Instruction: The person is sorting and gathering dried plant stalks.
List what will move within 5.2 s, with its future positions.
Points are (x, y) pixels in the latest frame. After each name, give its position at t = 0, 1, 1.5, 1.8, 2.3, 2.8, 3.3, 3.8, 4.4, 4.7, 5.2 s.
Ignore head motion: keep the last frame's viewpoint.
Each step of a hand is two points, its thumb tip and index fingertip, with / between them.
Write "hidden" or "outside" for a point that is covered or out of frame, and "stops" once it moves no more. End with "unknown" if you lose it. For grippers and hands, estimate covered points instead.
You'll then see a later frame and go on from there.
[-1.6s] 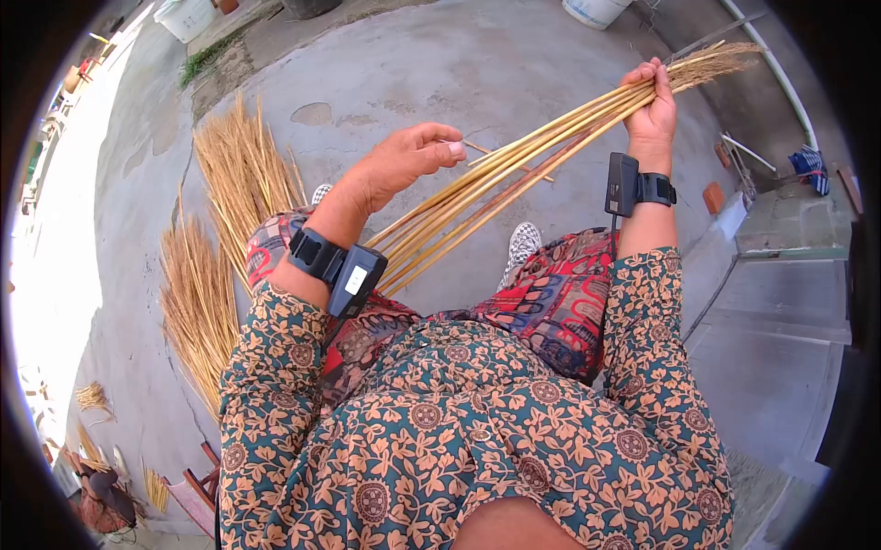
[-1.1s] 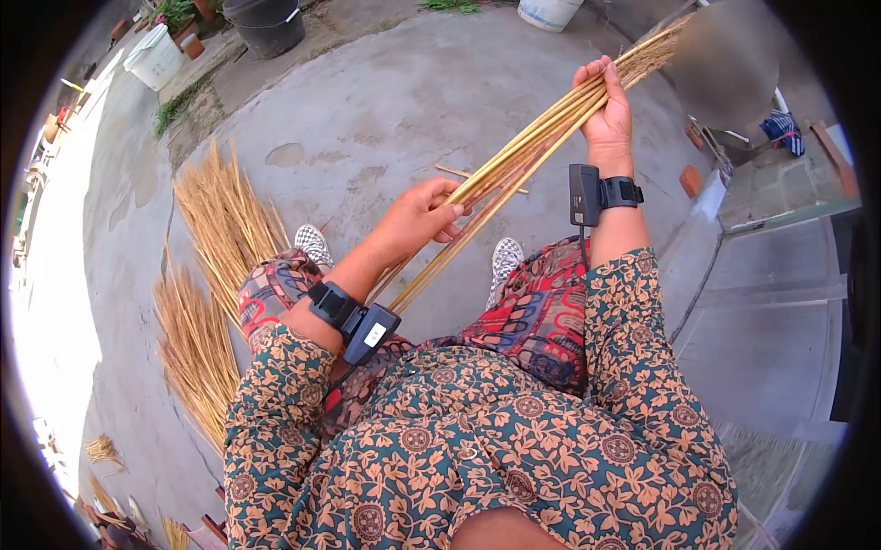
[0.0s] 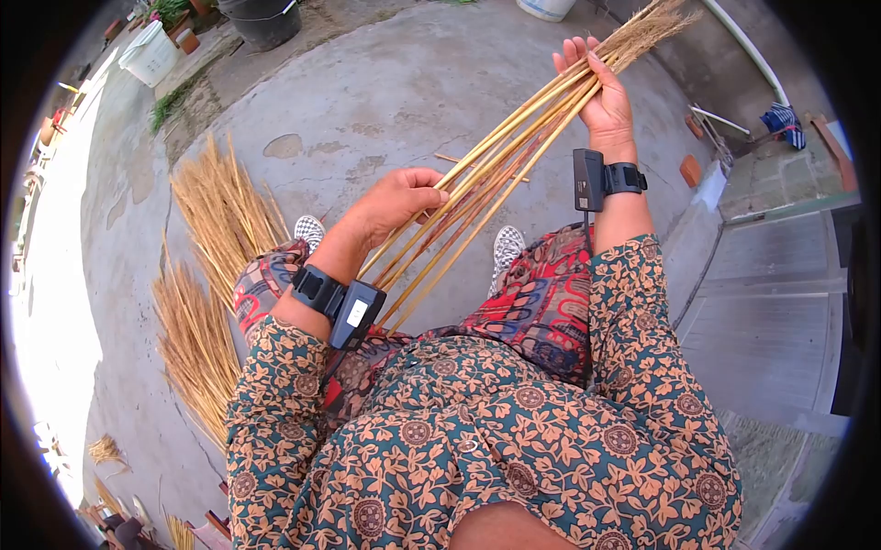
bundle of dried stalks: (530, 137) (527, 136) (541, 123) (523, 133) (511, 115) (519, 101) (509, 107) (501, 96) (502, 124) (504, 136) (503, 166)
pair of long dried stalks: hidden hidden hidden hidden hidden hidden hidden hidden (477, 113) (467, 110) (460, 151)
left hand: (446, 197)/(451, 194) (471, 230)/(446, 157) (472, 226)/(474, 204) (480, 229)/(486, 227) (484, 211)/(492, 214) (487, 190)/(498, 199) (484, 163)/(464, 142) (468, 169)/(457, 162) (457, 150)/(456, 146) (447, 143)/(452, 143) (446, 155)/(452, 163)
right hand: (592, 58)/(592, 44) (582, 63)/(586, 58) (588, 54)/(588, 54) (580, 50)/(574, 50) (532, 60)/(518, 59) (529, 49)/(525, 55) (527, 45)/(527, 51) (513, 46)/(513, 45) (521, 57)/(513, 55) (518, 62)/(510, 60) (534, 65)/(526, 65)

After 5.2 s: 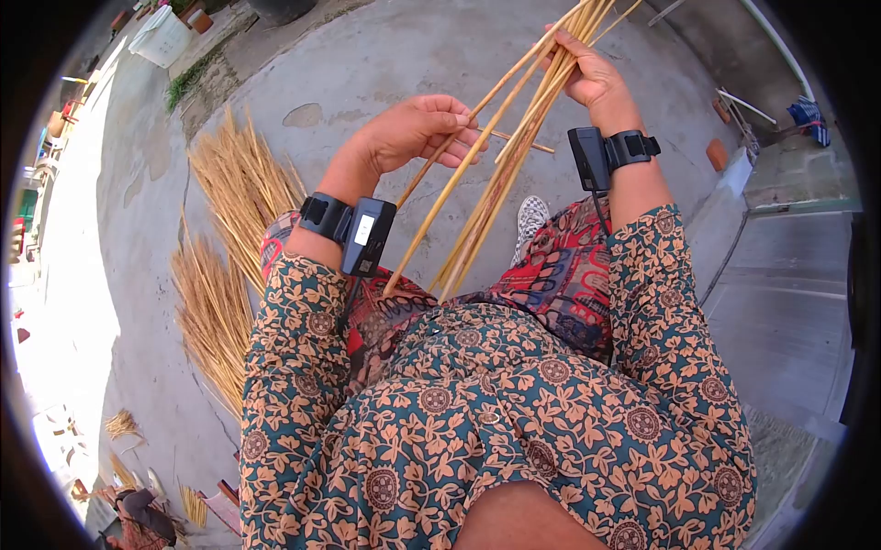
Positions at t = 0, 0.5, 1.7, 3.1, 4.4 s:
bundle of dried stalks: (527, 131) (543, 105) (541, 75) (572, 68) (556, 86)
pair of long dried stalks: (482, 110) (491, 85) (470, 84) (478, 44) (457, 69)
left hand: (467, 113)/(474, 122) (475, 110)/(480, 117) (492, 131)/(485, 131) (478, 113)/(483, 123) (481, 120)/(473, 120)
right hand: (558, 30)/(549, 30) (556, 26)/(550, 30) (570, 21)/(562, 17) (587, 19)/(571, 19) (592, 33)/(593, 7)

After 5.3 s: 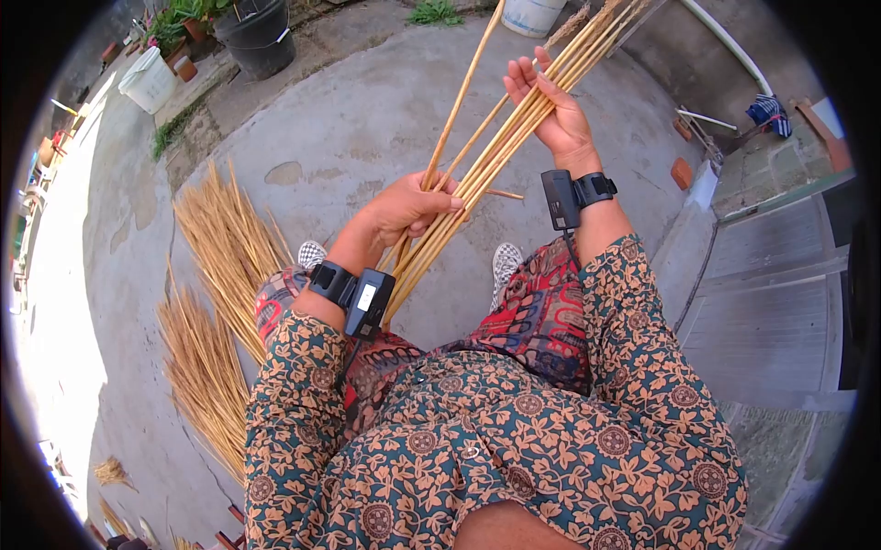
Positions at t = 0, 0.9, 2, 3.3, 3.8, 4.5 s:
bundle of dried stalks: (512, 135) (526, 121) (521, 131) (532, 149) (533, 147) (533, 137)
pair of long dried stalks: (447, 144) (444, 132) (343, 104) (265, 123) (136, 322) (267, 318)
left hand: (461, 202)/(455, 195) (447, 195)/(446, 188) (364, 136)/(372, 128) (294, 112)/(304, 104) (131, 298)/(132, 287) (296, 346)/(299, 347)
right hand: (541, 79)/(538, 53) (548, 89)/(538, 61) (556, 94)/(549, 88) (564, 93)/(560, 96) (560, 84)/(552, 81) (539, 85)/(532, 83)

